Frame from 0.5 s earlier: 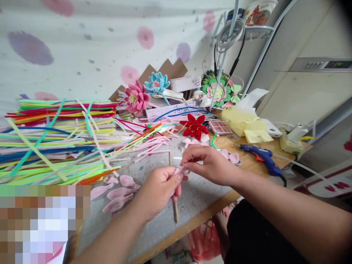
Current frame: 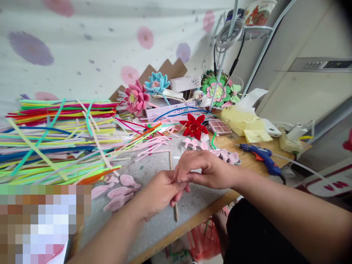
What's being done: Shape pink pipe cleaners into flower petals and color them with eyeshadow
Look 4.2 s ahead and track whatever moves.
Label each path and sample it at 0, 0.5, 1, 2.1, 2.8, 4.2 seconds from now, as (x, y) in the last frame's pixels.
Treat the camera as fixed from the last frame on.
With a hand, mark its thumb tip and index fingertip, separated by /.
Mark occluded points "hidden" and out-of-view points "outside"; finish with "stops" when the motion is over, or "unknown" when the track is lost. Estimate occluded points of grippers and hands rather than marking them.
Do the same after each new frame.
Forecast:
pink pipe cleaner petal: (177, 182) (182, 171) (177, 163) (175, 167) (174, 159) (167, 168)
left hand: (191, 178)/(185, 195) (186, 173)/(183, 185) (174, 164)/(178, 172) (179, 168)/(177, 180) (174, 162)/(178, 168) (173, 167)/(175, 173)
right hand: (183, 180)/(180, 184) (184, 165)/(185, 167) (179, 163)/(182, 165) (178, 165)/(179, 170) (176, 161)/(179, 164) (179, 168)/(176, 170)

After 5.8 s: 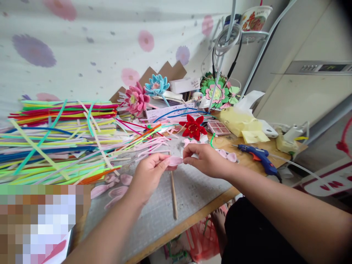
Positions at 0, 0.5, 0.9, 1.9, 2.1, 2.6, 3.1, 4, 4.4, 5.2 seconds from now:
pink pipe cleaner petal: (174, 161) (174, 160) (175, 157) (166, 165) (166, 164) (166, 166) (169, 168) (180, 154) (182, 157) (183, 159)
left hand: (172, 159)/(174, 157) (171, 161)/(171, 155) (168, 158)/(168, 157) (173, 166)/(174, 170) (173, 162)/(172, 169) (175, 164)/(174, 170) (178, 169)/(175, 172) (180, 167)/(177, 183) (180, 171)/(178, 182) (181, 171)/(179, 183)
right hand: (184, 159)/(185, 160) (185, 158)/(186, 160) (186, 157)/(186, 158) (174, 164)/(177, 164) (176, 165)/(173, 163) (177, 163)/(176, 168) (179, 170)/(182, 172) (169, 155)/(177, 167) (173, 159)/(180, 176) (173, 160)/(178, 179)

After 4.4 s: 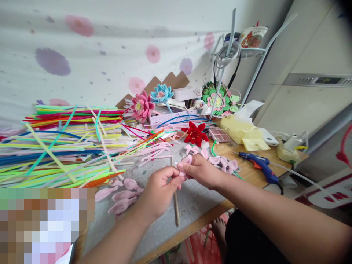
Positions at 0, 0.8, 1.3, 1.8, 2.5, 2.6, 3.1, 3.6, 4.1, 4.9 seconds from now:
pink pipe cleaner petal: (185, 163) (191, 164) (213, 176) (260, 257) hidden outside (116, 194) (118, 186) (143, 176) (143, 176)
thin wooden stick: (175, 197) (175, 197) (175, 197) (175, 197) (175, 197) (175, 197) (175, 197) (175, 197) (175, 197) (187, 181)
left hand: (183, 176)/(181, 187) (185, 177)/(183, 189) (188, 178)/(188, 187) (196, 220)/(199, 226) (183, 244)/(190, 263) (180, 249)/(187, 259) outside (126, 235)/(134, 237) (154, 218)/(167, 203) (171, 192)/(171, 197)
right hand: (177, 165)/(183, 181) (178, 166)/(182, 185) (182, 160)/(193, 171) (218, 171)/(202, 183) (179, 251)/(179, 256) (170, 238)/(175, 242) (142, 183)/(149, 188) (146, 187)/(142, 183) (172, 190)/(174, 191) (196, 185)/(185, 183)

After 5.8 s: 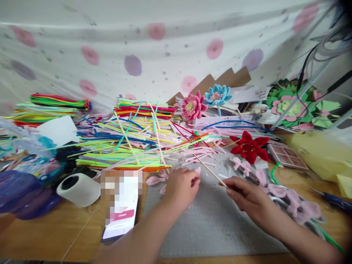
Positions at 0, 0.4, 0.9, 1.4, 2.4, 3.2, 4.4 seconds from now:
pink pipe cleaner petal: (197, 172) (191, 156) (192, 159) (195, 162) (200, 166) (199, 171) hidden
thin wooden stick: (223, 183) (221, 190) (214, 197) (245, 198) (214, 203) (214, 201) hidden
left hand: (197, 180)/(200, 182) (192, 167)/(189, 157) (192, 167)/(188, 160) (194, 171)/(191, 165) (201, 176)/(196, 164) (206, 179)/(208, 176) outside
right hand: (225, 189)/(219, 189) (224, 197)/(220, 201) (214, 201)/(214, 211) (234, 200)/(222, 192) (208, 203)/(219, 217) (209, 201)/(219, 215) outside

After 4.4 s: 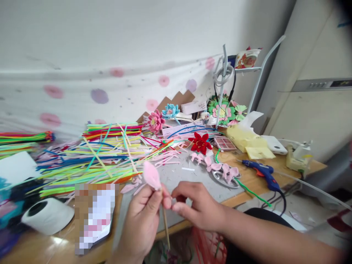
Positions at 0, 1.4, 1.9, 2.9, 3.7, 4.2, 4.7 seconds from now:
pink pipe cleaner petal: (152, 176) (126, 196) hidden hidden hidden hidden hidden
thin wooden stick: (166, 221) (164, 229) (231, 139) (233, 154) stops
bunch of short pink pipe cleaners: (167, 158) (167, 158) (167, 158) (161, 155) (177, 167) (169, 167) (169, 167)
left hand: (161, 188)/(167, 198) (140, 194)/(140, 195) (189, 185)/(191, 187) (180, 176)/(182, 178) (176, 164)/(176, 167) (171, 163)/(170, 166) (172, 161)/(171, 165)
right hand: (171, 207)/(169, 203) (159, 206)/(159, 209) (226, 140)/(224, 145) (169, 159)/(168, 159) (177, 169)/(181, 172) (184, 166)/(187, 165) (181, 166)/(182, 166)

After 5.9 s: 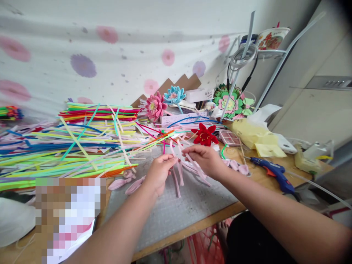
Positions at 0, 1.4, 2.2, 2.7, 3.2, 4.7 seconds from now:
bunch of short pink pipe cleaners: (177, 167) (174, 163) (174, 169) (177, 167) (184, 164) (181, 165)
left hand: (180, 158)/(177, 163) (176, 155)/(174, 157) (185, 163)/(185, 164) (189, 166)/(187, 168) (189, 166)/(188, 169) (191, 170)/(189, 173)
right hand: (188, 153)/(183, 153) (185, 156)/(184, 157) (177, 160)/(178, 158) (177, 160)/(181, 162) (181, 158)/(186, 166) (190, 159)/(190, 162)

